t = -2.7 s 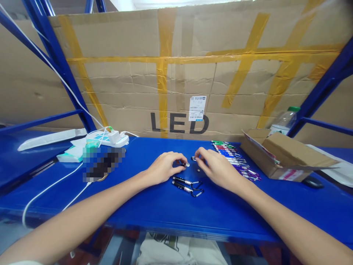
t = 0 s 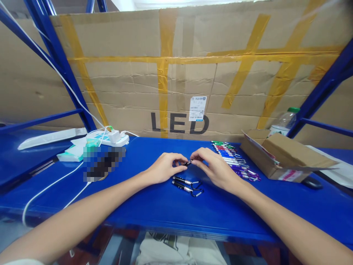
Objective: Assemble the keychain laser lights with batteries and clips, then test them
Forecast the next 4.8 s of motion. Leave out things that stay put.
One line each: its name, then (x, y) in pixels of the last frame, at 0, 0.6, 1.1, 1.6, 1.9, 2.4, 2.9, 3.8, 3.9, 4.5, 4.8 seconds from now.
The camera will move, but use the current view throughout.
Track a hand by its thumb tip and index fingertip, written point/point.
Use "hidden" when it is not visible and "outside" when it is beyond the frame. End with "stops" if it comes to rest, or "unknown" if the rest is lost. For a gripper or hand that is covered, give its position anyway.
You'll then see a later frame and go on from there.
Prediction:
black keychain laser light: (183, 163) (185, 162) (183, 156) (183, 156) (183, 157) (183, 158) (181, 159) stops
left hand: (187, 168)/(189, 164) (188, 166)/(189, 163) (185, 161)/(186, 156) (185, 161)/(186, 157) (185, 161)/(186, 157) (185, 162)/(187, 158) (187, 161)/(187, 161) (188, 162)/(187, 163) (188, 162)/(186, 162) (185, 161)/(182, 163) (186, 159)/(186, 161)
right hand: (194, 160)/(192, 162) (193, 161)/(192, 160) (201, 159)/(191, 153) (197, 162)/(197, 164) (196, 163)/(192, 160) (195, 155)/(194, 158) (193, 157)/(190, 156) (193, 161)/(192, 164) (192, 160)/(192, 162) (190, 162)/(193, 165) (189, 157)/(192, 161)

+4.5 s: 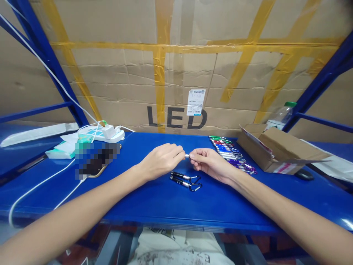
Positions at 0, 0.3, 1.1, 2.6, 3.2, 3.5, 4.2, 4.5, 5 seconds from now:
black carabiner clip: hidden hidden hidden hidden hidden (194, 159) (195, 151) (192, 153) (190, 156)
silver laser end cap: (187, 156) (186, 154) (185, 156) (186, 157) (187, 155) (182, 150) (183, 153) stops
left hand: (184, 157)/(180, 159) (185, 154)/(184, 156) (185, 157)/(182, 158) (185, 158)/(183, 158) (187, 158)/(183, 157) (182, 152)/(181, 151) (182, 155)/(180, 155) stops
right hand: (189, 157)/(191, 160) (188, 152)/(190, 156) (189, 156)/(189, 161) (188, 158)/(190, 160) (191, 156)/(192, 158) (194, 154)/(196, 155) (196, 151)/(195, 153) (194, 152)/(192, 156) (190, 154)/(189, 158)

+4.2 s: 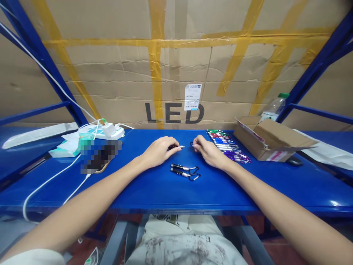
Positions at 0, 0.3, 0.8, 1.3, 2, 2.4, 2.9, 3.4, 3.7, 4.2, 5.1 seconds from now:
black carabiner clip: (192, 144) (190, 146) (188, 149) (188, 146) (187, 149) (187, 148) (186, 149) (186, 149) (186, 148) (187, 149) (185, 145)
left hand: (181, 148)/(179, 148) (181, 149)/(179, 148) (181, 150)/(179, 149) (182, 151)/(181, 149) (182, 152)/(182, 150) (182, 152)/(182, 150) (183, 154)/(183, 152) (184, 155)/(184, 152) (184, 154)/(185, 152) (186, 153)/(185, 152) (183, 147)/(182, 147)
right hand: (194, 145)/(193, 146) (192, 145)/(190, 149) (189, 147)/(188, 151) (189, 147)/(193, 149) (188, 153)/(185, 148) (188, 151)/(186, 147) (187, 152)/(183, 152) (186, 152)/(182, 154) (186, 151)/(182, 153) (186, 150)/(183, 151) (187, 149)/(182, 146)

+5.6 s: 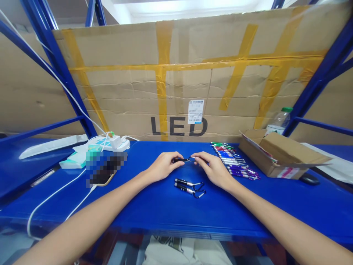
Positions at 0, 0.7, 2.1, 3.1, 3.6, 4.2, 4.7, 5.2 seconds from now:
black keychain laser light: (181, 160) (181, 161) (185, 172) (184, 176) (183, 173) (184, 168) (182, 167) (186, 165)
black keychain laser light: (184, 182) (184, 182) (184, 182) (185, 181) (184, 176) (185, 171) (183, 170) (185, 168)
black keychain laser light: (184, 188) (184, 188) (184, 188) (185, 186) (185, 180) (185, 174) stops
black carabiner clip: (193, 158) (193, 163) (196, 173) (197, 179) (197, 177) (197, 170) hidden hidden
silver laser end cap: (186, 160) (186, 162) (188, 173) hidden hidden hidden hidden hidden
left hand: (184, 163)/(184, 160) (184, 160)/(183, 164) (185, 173)/(184, 172) (186, 192)/(188, 176) (187, 182)/(187, 174) (187, 180)/(188, 169) (187, 175)/(187, 169) (184, 157)/(185, 157)
right hand: (196, 158)/(190, 158) (193, 158)/(194, 163) (197, 169)/(199, 174) (196, 168)/(201, 174) (194, 168)/(195, 171) (194, 174)/(194, 173) (189, 175)/(192, 175) (191, 166)/(192, 168)

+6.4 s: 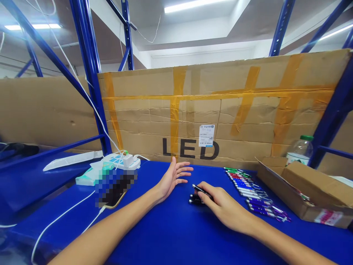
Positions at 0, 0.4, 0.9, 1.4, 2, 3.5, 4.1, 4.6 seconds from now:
black keychain laser light: (200, 190) (211, 186) (207, 191) (209, 191) (207, 194) (207, 193) stops
right hand: (196, 191)/(197, 200) (206, 187)/(206, 194) (205, 190)/(203, 196) (205, 192)/(203, 195) (205, 193)/(203, 196) (204, 195)/(204, 200) (206, 193)/(199, 192) (205, 194)/(200, 194)

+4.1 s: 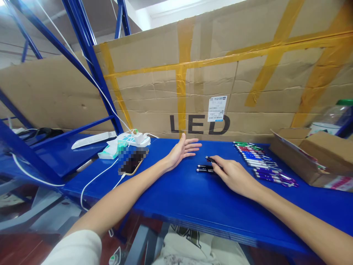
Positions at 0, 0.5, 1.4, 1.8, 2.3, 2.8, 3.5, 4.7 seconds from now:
black keychain laser light: (213, 160) (213, 161) (212, 162) (213, 162) (212, 162) (212, 172) (209, 184) (209, 184)
black keychain laser light: (205, 166) (205, 166) (205, 166) (205, 166) (205, 166) (205, 166) (203, 165) (218, 158)
right hand: (212, 163)/(206, 162) (212, 163)/(207, 164) (212, 164)/(207, 165) (211, 164)/(206, 164) (211, 165)/(207, 166) (209, 173)/(205, 175) (209, 170)/(208, 171) (215, 159)/(209, 156)

